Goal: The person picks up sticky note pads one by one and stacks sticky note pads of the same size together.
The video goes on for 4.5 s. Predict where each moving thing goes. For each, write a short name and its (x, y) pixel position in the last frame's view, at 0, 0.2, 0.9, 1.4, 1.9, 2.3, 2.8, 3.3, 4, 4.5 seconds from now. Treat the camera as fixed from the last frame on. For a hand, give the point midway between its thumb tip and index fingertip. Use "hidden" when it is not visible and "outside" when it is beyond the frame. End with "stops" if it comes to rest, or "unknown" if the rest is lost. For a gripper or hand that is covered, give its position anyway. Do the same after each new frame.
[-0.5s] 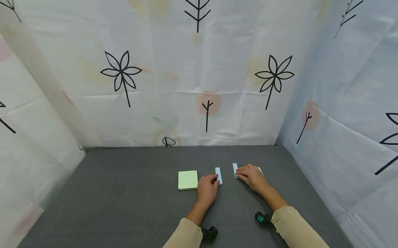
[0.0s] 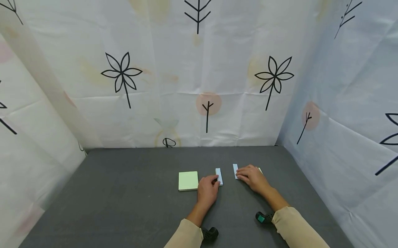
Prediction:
narrow light blue sticky note pad: (236, 172) (236, 171) (236, 172) (236, 174) (228, 173) (223, 174) (222, 175) stops
right hand: (237, 176) (236, 173) (236, 167) (235, 169) (227, 167) (222, 169) stops

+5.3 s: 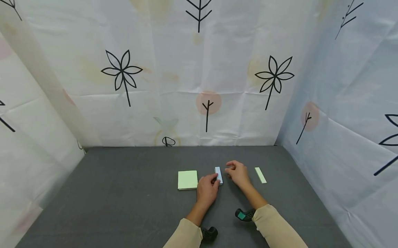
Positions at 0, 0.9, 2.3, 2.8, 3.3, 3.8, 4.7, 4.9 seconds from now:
narrow pale green sticky note pad: (261, 175) (258, 172) (253, 172) (244, 171) (238, 170) stops
right hand: (225, 168) (252, 168) (254, 169) (244, 168) (238, 168) (238, 173) (237, 176) (237, 176)

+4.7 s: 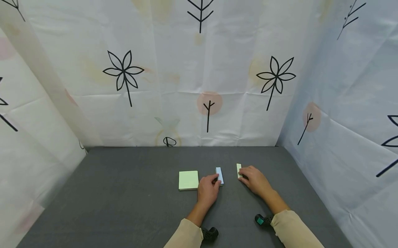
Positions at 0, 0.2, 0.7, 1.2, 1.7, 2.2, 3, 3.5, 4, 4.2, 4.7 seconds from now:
narrow pale green sticky note pad: (239, 171) (240, 171) (239, 171) (239, 171) (240, 171) (239, 171) (237, 174) (233, 175) (227, 174) (225, 173) (223, 174)
right hand: (238, 177) (238, 177) (239, 175) (239, 175) (240, 171) (238, 165) (236, 169) (231, 169) (226, 168) (224, 167) (221, 169)

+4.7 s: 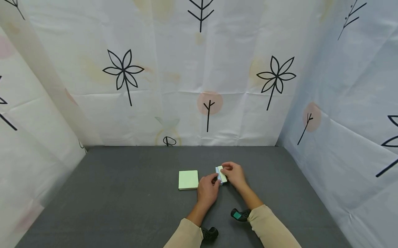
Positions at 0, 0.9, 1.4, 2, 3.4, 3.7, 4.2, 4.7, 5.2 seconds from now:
right hand: (221, 169) (220, 169) (221, 168) (223, 170) (224, 175) (224, 174) (223, 175) (223, 176) (232, 179)

